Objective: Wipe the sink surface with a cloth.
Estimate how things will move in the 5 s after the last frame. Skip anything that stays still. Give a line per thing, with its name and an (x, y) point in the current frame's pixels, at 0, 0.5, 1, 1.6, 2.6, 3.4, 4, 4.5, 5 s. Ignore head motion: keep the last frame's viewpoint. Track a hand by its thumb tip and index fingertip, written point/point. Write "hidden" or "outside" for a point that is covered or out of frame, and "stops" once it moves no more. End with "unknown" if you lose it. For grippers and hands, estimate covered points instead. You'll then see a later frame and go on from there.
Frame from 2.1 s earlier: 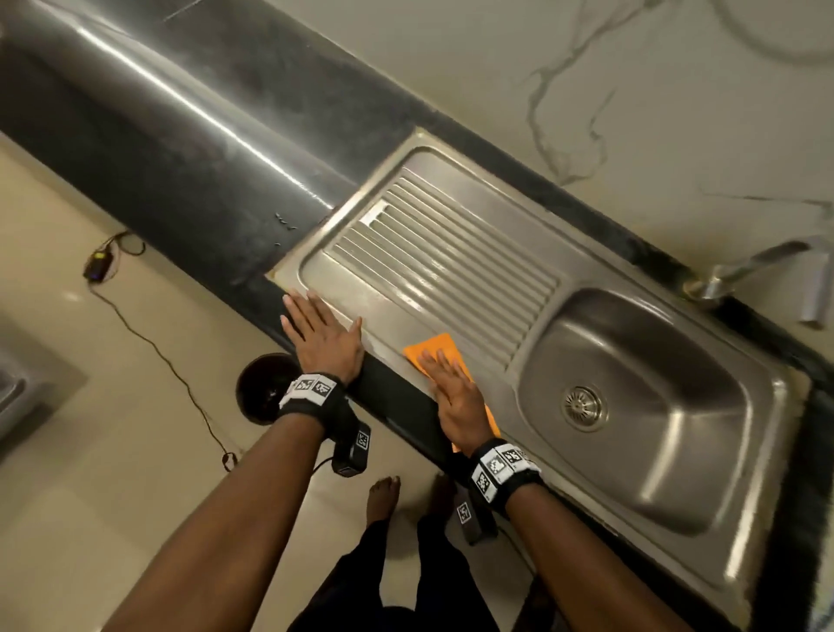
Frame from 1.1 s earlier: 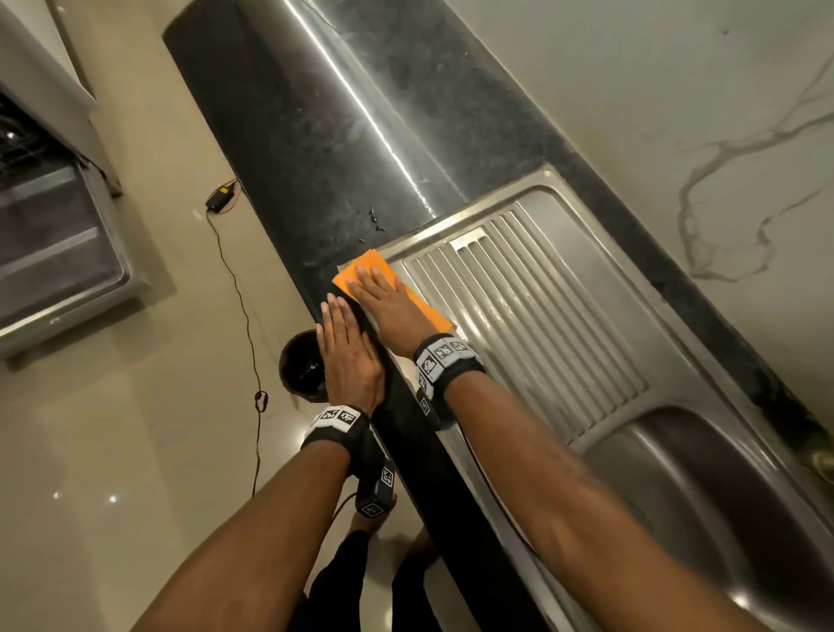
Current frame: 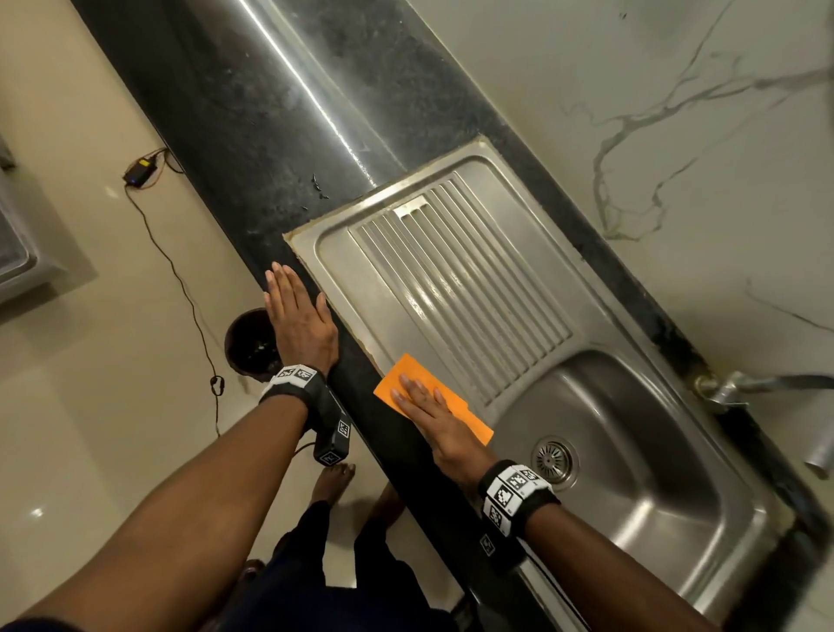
orange cloth: (430, 404) (457, 441) (458, 323) (360, 279) (474, 417) (373, 265) (449, 380) (499, 440) (601, 319)
right hand: (437, 432)/(399, 390) (463, 482)/(425, 429) (477, 329)/(448, 287) (385, 294)/(337, 267) (510, 420)/(467, 402) (380, 284)/(338, 251) (463, 412)/(415, 371) (514, 463)/(466, 441) (607, 349)/(607, 321)

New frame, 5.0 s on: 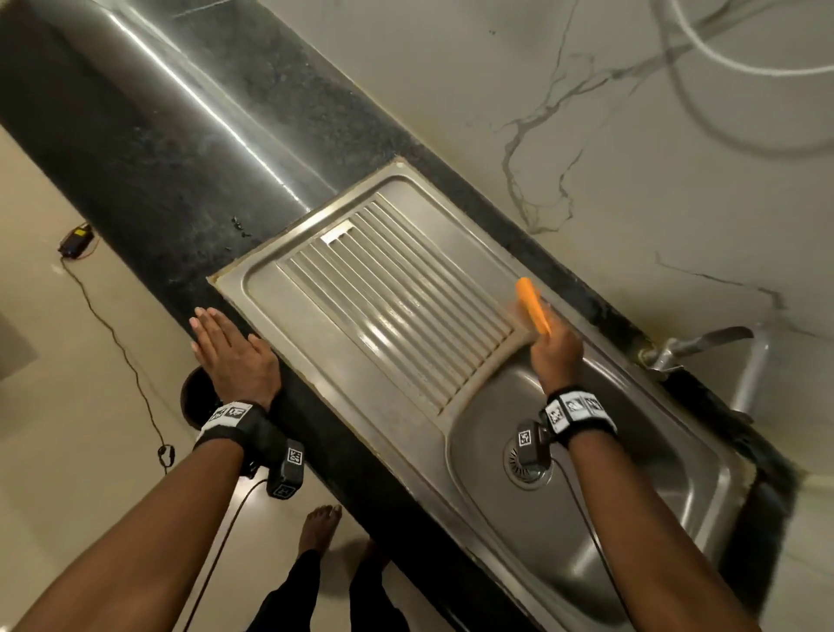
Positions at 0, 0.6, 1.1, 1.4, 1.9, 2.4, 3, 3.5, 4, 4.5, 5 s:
orange cloth: (534, 309) (449, 382) (532, 320) (548, 318) (475, 263) (414, 213) (342, 248) (334, 267) (312, 203) (317, 239) (357, 295)
right hand: (544, 337)/(541, 310) (466, 427)/(450, 376) (549, 348)/(561, 311) (522, 329)/(550, 319) (447, 251)/(471, 248) (386, 206)/(407, 199) (322, 257)/(324, 231) (368, 274)/(338, 239) (338, 226)/(317, 202) (341, 266)/(290, 233) (371, 320)/(327, 292)

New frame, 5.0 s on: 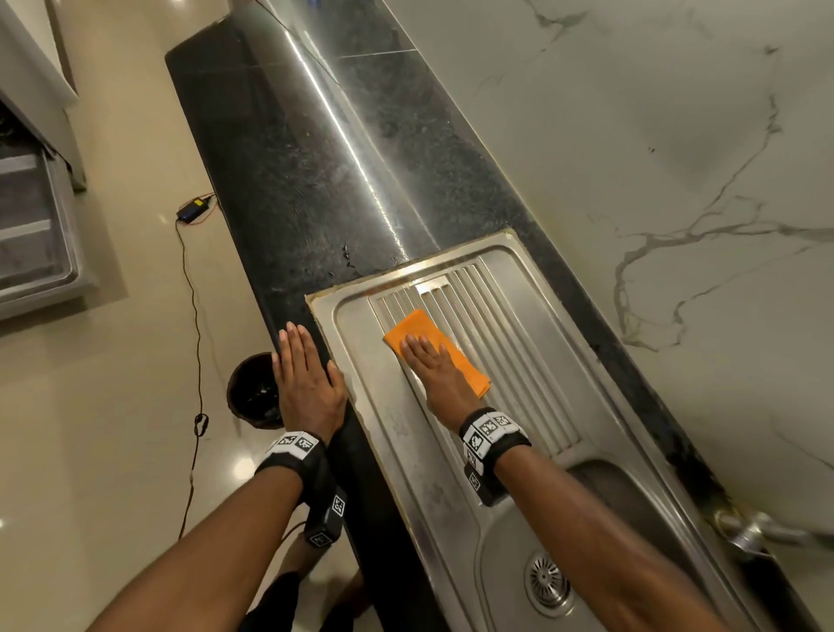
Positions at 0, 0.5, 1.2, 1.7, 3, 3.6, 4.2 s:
orange cloth: (435, 354) (487, 462) (506, 405) (431, 304) (516, 474) (437, 295) (502, 422)
right hand: (441, 383)/(408, 343) (489, 499)/(456, 447) (535, 409)/(520, 380) (436, 312)/(413, 281) (544, 508)/(521, 464) (436, 315)/(413, 285) (504, 453)/(478, 403)

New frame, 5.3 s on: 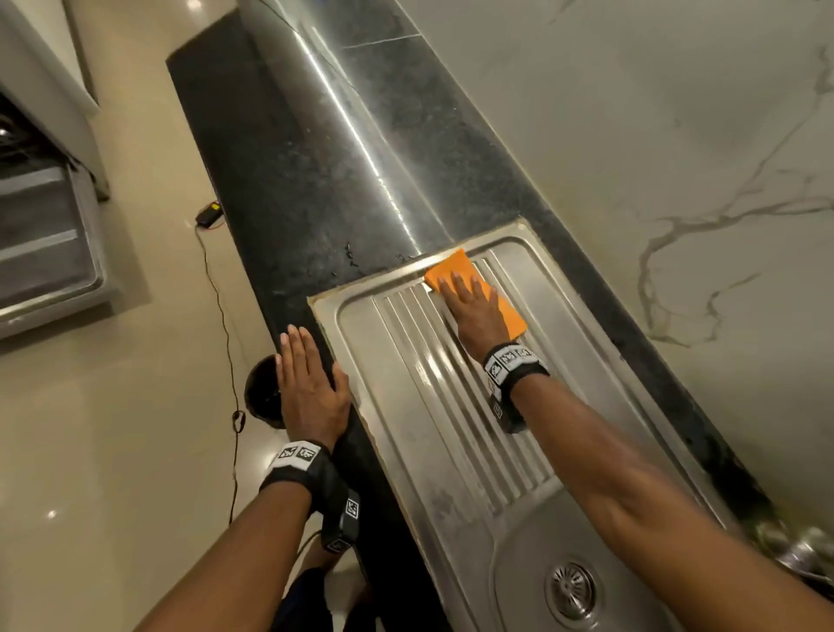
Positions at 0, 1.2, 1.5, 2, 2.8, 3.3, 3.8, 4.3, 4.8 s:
orange cloth: (474, 296) (585, 460) (515, 280) (499, 297) (599, 467) (507, 278) (550, 379) (573, 493) (577, 578)
left hand: (334, 366)/(301, 333) (334, 368)/(301, 335) (334, 367)/(299, 334) (334, 367)/(301, 334) (336, 369)/(302, 338) (335, 368)/(303, 336) (333, 365)/(300, 335) (383, 398)/(363, 357) (478, 503)/(494, 454)
right hand: (472, 315)/(446, 284) (592, 468)/(579, 440) (542, 298)/(525, 265) (506, 317)/(474, 284) (596, 470)/(589, 455) (525, 272)/(513, 250) (547, 401)/(527, 355) (583, 516)/(576, 490) (579, 572)/(586, 590)

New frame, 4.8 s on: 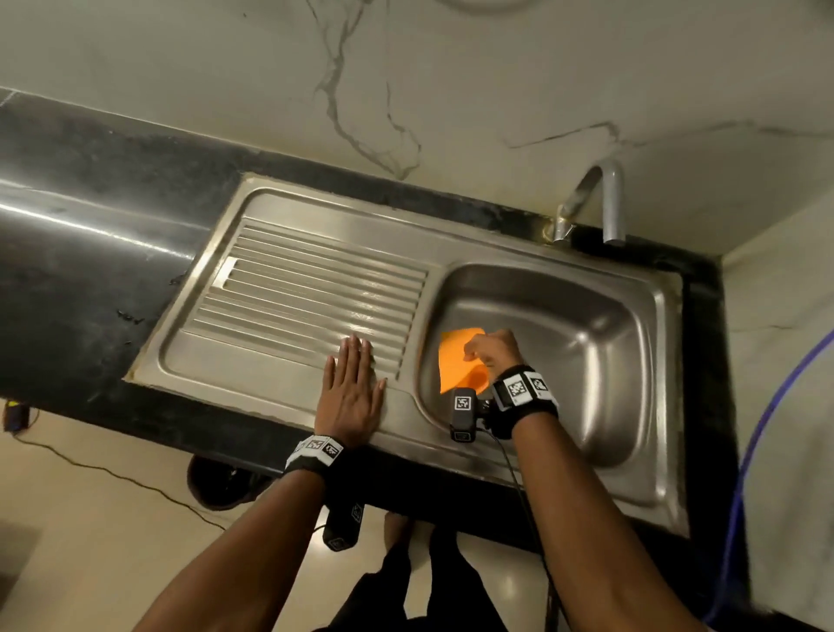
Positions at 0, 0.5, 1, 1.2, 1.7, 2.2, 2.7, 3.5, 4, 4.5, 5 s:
orange cloth: (463, 360) (425, 314) (427, 299) (422, 305) (428, 364) (451, 387) (439, 296) (424, 388) (464, 432) (465, 396) (456, 431)
right hand: (461, 355)/(471, 360) (410, 287)/(423, 291) (414, 285)/(423, 288) (407, 299)/(422, 293) (422, 353)/(425, 352) (452, 385)/(452, 390) (431, 291)/(438, 291) (425, 413)/(426, 414) (484, 446)/(476, 440) (459, 395)/(470, 404) (470, 444)/(460, 436)

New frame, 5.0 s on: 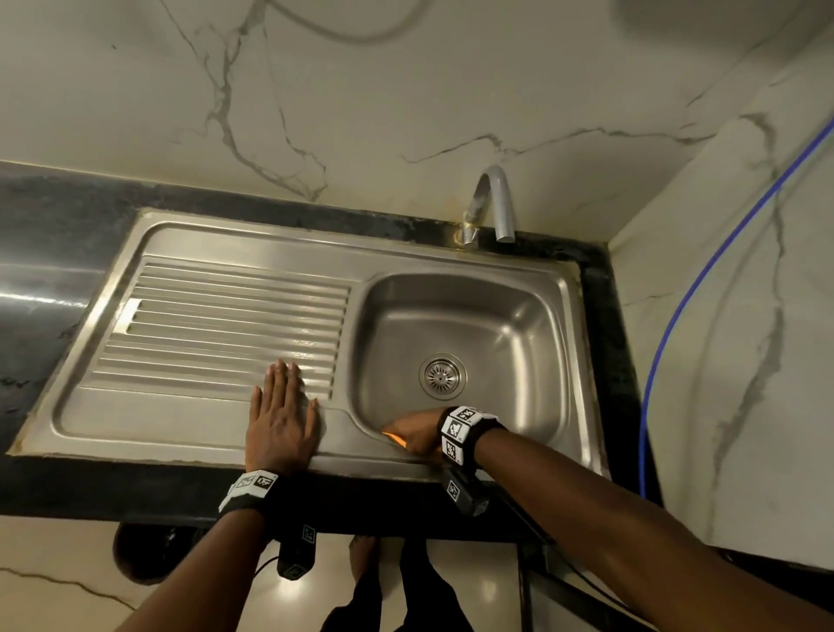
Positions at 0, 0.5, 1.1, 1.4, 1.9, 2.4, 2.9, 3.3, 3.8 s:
orange cloth: (396, 439) (490, 451) (407, 393) (409, 431) (477, 446) (533, 423) (528, 312) (539, 326) (547, 399)
left hand: (312, 403)/(291, 368) (316, 407)/(287, 375) (333, 407)/(300, 382) (330, 406)/(299, 381) (331, 406)/(300, 380) (328, 408)/(298, 383) (330, 406)/(300, 381) (328, 413)/(298, 382) (328, 417)/(298, 382)
right hand: (410, 449)/(401, 443) (503, 458)/(497, 455) (396, 389)/(402, 395) (409, 431)/(403, 436) (494, 450)/(465, 434) (528, 428)/(535, 412) (520, 328)/(517, 323) (534, 352)/(525, 346) (546, 428)/(554, 424)

